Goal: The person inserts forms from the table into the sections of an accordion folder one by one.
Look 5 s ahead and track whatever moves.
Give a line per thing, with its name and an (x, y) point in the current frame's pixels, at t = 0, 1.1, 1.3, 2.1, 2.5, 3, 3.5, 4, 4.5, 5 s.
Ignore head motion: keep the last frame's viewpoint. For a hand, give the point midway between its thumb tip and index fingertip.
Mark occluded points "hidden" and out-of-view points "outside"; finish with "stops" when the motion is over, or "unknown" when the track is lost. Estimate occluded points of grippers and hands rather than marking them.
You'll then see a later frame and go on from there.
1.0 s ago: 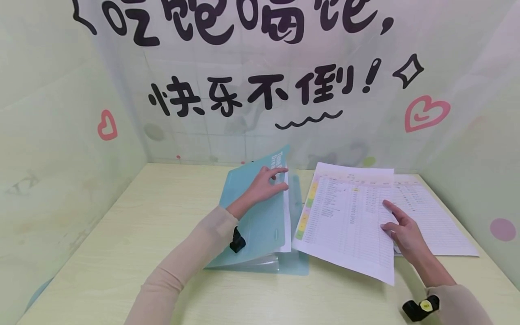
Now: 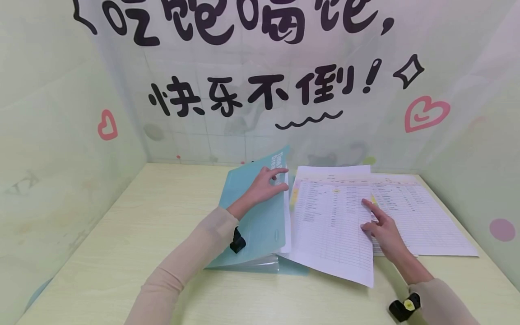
form with multicolored margin: (329, 220) (313, 216) (311, 215) (306, 207) (296, 208) (296, 212) (299, 215) (299, 215) (297, 210) (295, 209)
right hand: (354, 212) (330, 199) (326, 198) (323, 192) (311, 194) (303, 198) (306, 218) (310, 228) (304, 227) (292, 226)

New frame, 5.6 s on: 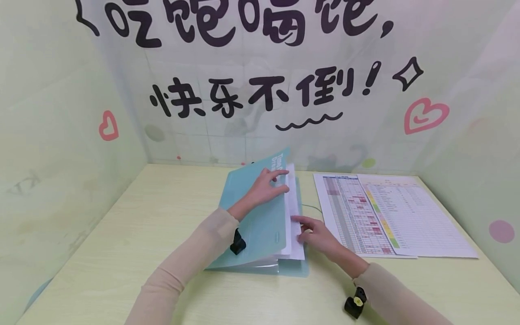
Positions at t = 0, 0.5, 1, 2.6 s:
right hand: (287, 227) (278, 223) (276, 224) (372, 201)

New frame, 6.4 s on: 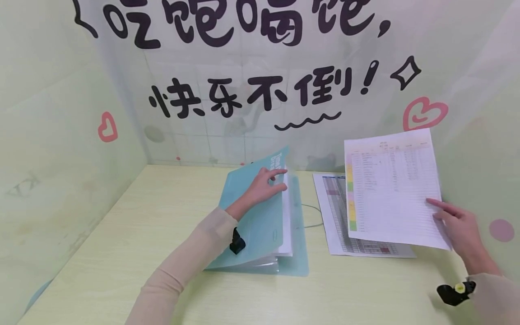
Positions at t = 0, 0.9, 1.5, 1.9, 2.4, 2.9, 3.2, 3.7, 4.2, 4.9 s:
form with multicolored margin: (393, 190) (350, 207) (344, 215) (343, 218) (338, 219) (330, 217) (330, 217) (329, 211) (319, 211) (315, 211)
right hand: (421, 206) (376, 223) (370, 230) (368, 233) (362, 234) (354, 232) (352, 230) (351, 228) (341, 224) (340, 223)

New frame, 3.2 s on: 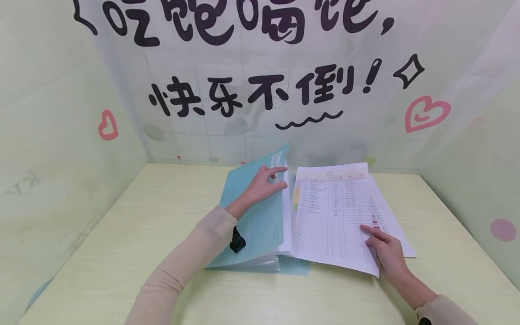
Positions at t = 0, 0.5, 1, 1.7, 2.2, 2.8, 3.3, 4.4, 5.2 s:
form with multicolored margin: (332, 218) (331, 212) (321, 212) (317, 212) (309, 211) (300, 209) (299, 210) stops
right hand: (355, 231) (353, 229) (343, 225) (342, 224) (334, 222) (321, 218) (314, 219) (306, 215) (295, 217)

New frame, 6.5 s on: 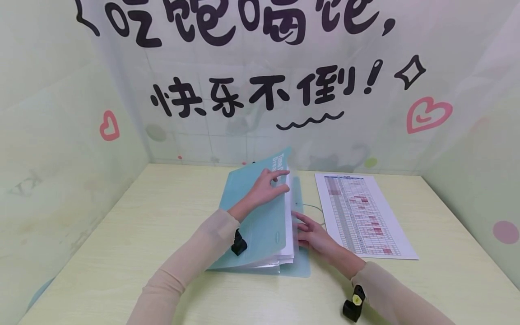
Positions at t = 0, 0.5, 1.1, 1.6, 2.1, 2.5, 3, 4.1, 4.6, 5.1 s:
form with red and gray table: (362, 215) (362, 215) (362, 215) (362, 215) (362, 215) (362, 215) (361, 214) (359, 214) (364, 210) (367, 197)
right hand: (286, 224) (285, 227) (287, 228) (316, 209) (352, 205) (373, 209) (382, 212) (375, 218) (386, 210) (390, 201)

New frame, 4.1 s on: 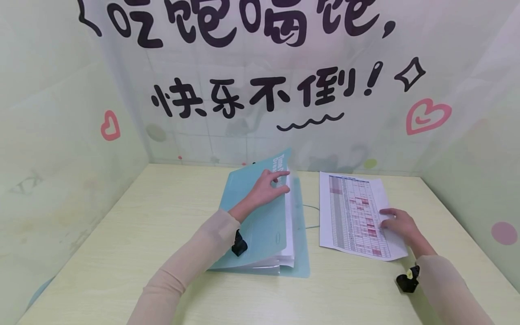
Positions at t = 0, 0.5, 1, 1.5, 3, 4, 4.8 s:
form with red and gray table: (358, 215) (364, 211) (367, 198) (355, 198) (345, 208) (349, 210) (347, 212)
right hand: (374, 218) (386, 211) (390, 203) (378, 204) (370, 215) (375, 216) (372, 218)

